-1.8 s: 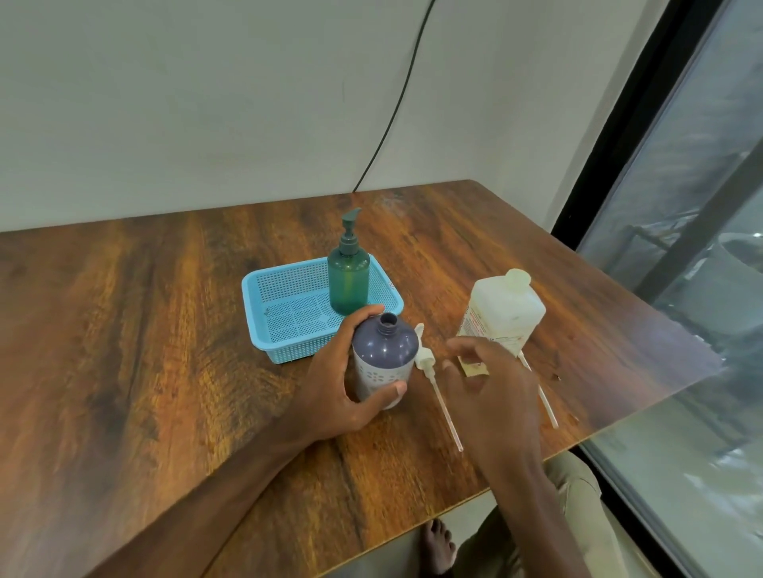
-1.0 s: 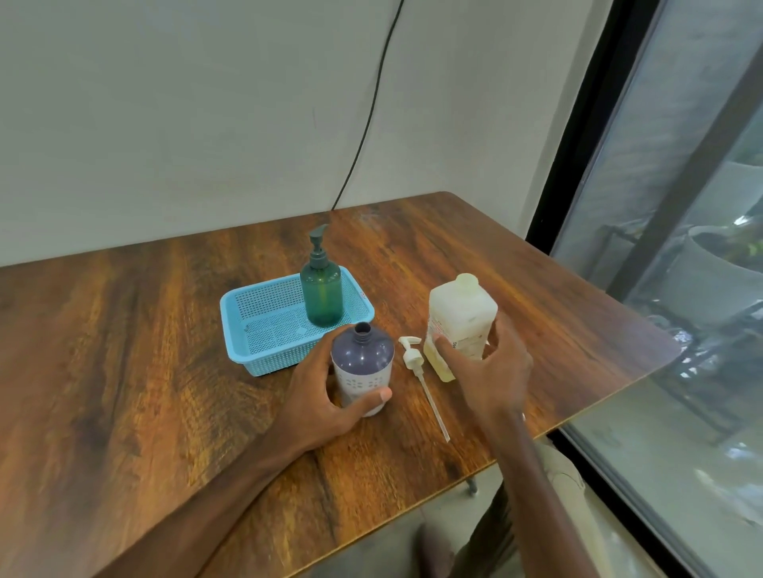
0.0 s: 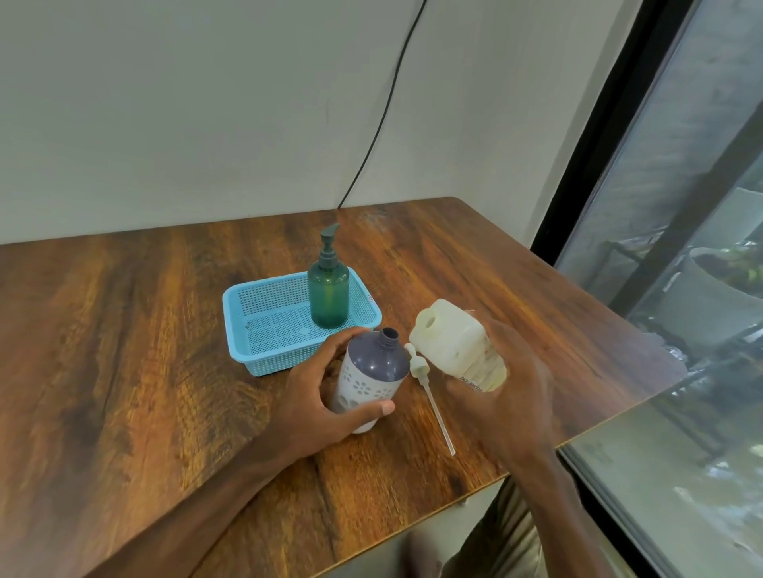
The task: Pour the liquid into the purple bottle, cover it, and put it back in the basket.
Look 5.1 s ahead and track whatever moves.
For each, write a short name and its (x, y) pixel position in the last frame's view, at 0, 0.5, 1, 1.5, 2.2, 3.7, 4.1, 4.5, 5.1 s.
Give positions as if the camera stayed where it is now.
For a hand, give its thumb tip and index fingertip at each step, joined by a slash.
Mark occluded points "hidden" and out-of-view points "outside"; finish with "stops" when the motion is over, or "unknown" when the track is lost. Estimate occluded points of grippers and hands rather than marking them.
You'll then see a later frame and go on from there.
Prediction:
translucent white hand soap bottle: (459, 346) (459, 350) (459, 348) (462, 343) (469, 336) (478, 327) stops
right hand: (436, 377)/(476, 316) (439, 384)/(468, 317) (444, 383)/(467, 314) (457, 381)/(470, 311) (465, 373)/(471, 303) (466, 364)/(468, 295) stops

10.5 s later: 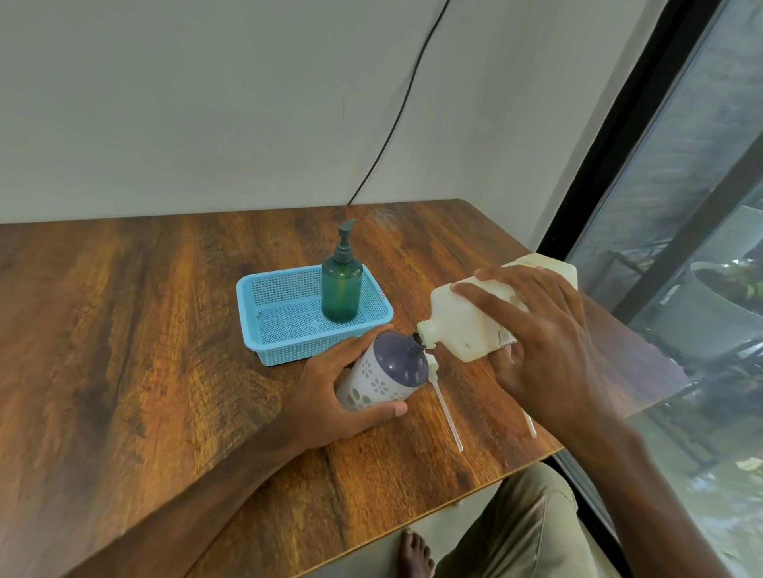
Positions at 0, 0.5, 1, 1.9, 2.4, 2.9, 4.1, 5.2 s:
translucent white hand soap bottle: (491, 310) (487, 307) (487, 303) (486, 291) (485, 286) (483, 279) (479, 278) (456, 318)
left hand: (403, 403)/(386, 326) (403, 405)/(387, 325) (403, 404)/(387, 324) (401, 403)/(386, 326) (401, 401)/(385, 325) (400, 400)/(383, 326) (398, 399)/(382, 324) (398, 396)/(368, 323)
right hand: (481, 348)/(471, 285) (477, 346)/(468, 280) (478, 345)/(465, 278) (470, 338)/(455, 279) (466, 341)/(449, 279) (463, 341)/(441, 280) (458, 342)/(430, 275) (467, 361)/(535, 322)

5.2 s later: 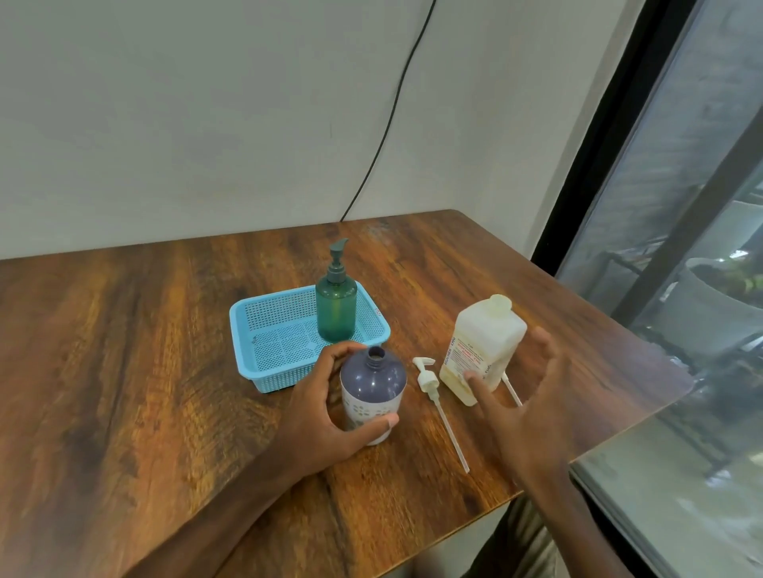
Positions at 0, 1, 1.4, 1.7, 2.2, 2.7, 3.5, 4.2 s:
white pump with short tube: (429, 384) (421, 344) (408, 263) (384, 296) (370, 347) (372, 352) stops
right hand: (468, 378)/(534, 334) (422, 346)/(427, 320) (421, 274)/(432, 227) (396, 301)/(400, 274) (371, 362)/(376, 326) (367, 373)/(382, 336) (356, 368)/(380, 329) (357, 371)/(387, 308)

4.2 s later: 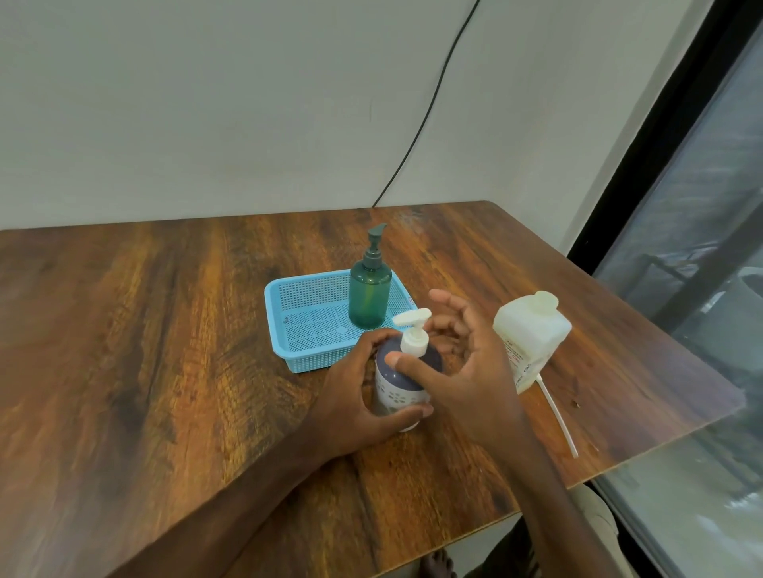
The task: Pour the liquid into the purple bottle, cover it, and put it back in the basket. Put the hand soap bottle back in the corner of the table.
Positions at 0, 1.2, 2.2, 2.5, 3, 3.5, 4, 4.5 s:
purple bottle with floral label: (403, 383) (403, 380) (406, 379) (403, 379) (404, 372) (322, 281) (320, 297) (320, 298)
white pump with short tube: (415, 341) (415, 338) (416, 338) (415, 340) (413, 331) (322, 235) (316, 257) (318, 256)
white pump with long tube: (546, 392) (546, 392) (546, 392) (546, 392) (546, 392) (546, 392) (546, 392) (539, 372)
left hand: (429, 407)/(402, 331) (431, 408)/(405, 332) (421, 405)/(410, 333) (422, 404)/(409, 330) (423, 397)/(403, 322) (347, 292)/(312, 244) (338, 311)/(308, 269) (473, 390)/(457, 332)
right hand: (396, 358)/(429, 297) (407, 347)/(425, 300) (416, 345)/(402, 319) (411, 345)/(409, 321) (469, 338)/(459, 321) (439, 344)/(430, 333) (439, 362)/(432, 353) (522, 375)/(524, 368)

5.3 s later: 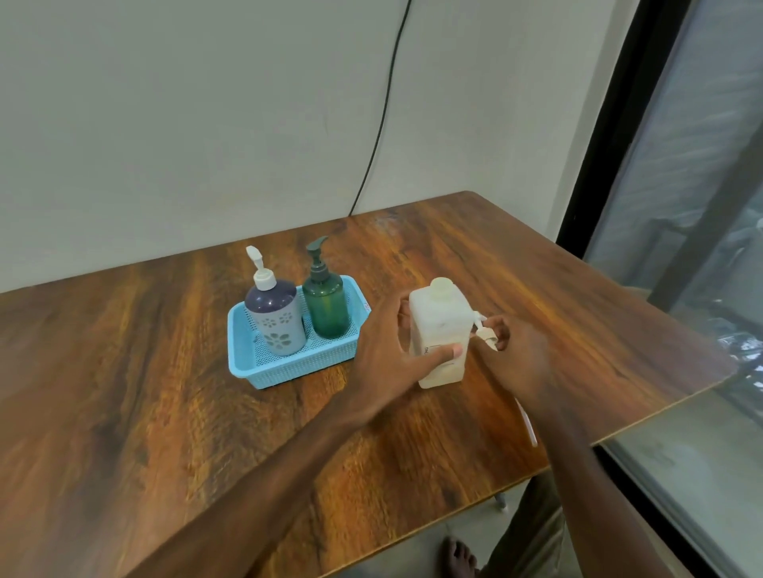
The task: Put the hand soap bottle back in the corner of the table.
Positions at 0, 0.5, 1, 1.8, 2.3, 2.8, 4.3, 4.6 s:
translucent white hand soap bottle: (439, 331) (427, 333) (416, 331) (413, 332) (414, 334) (418, 332) stops
white pump with long tube: (486, 337) (483, 265) (440, 129) (422, 274) stops
left hand: (459, 346)/(417, 291) (444, 349)/(409, 287) (436, 346)/(399, 290) (436, 347)/(408, 299) (439, 346)/(404, 291) (410, 345)/(379, 277) (433, 285)/(422, 267) (430, 291)/(429, 269)
right hand: (477, 334)/(484, 324) (485, 270)/(483, 239) (451, 145)/(447, 89) (421, 285)/(430, 251) (411, 288)/(426, 259) (412, 305)/(444, 262) (406, 328)/(429, 283) (410, 333)/(430, 286)

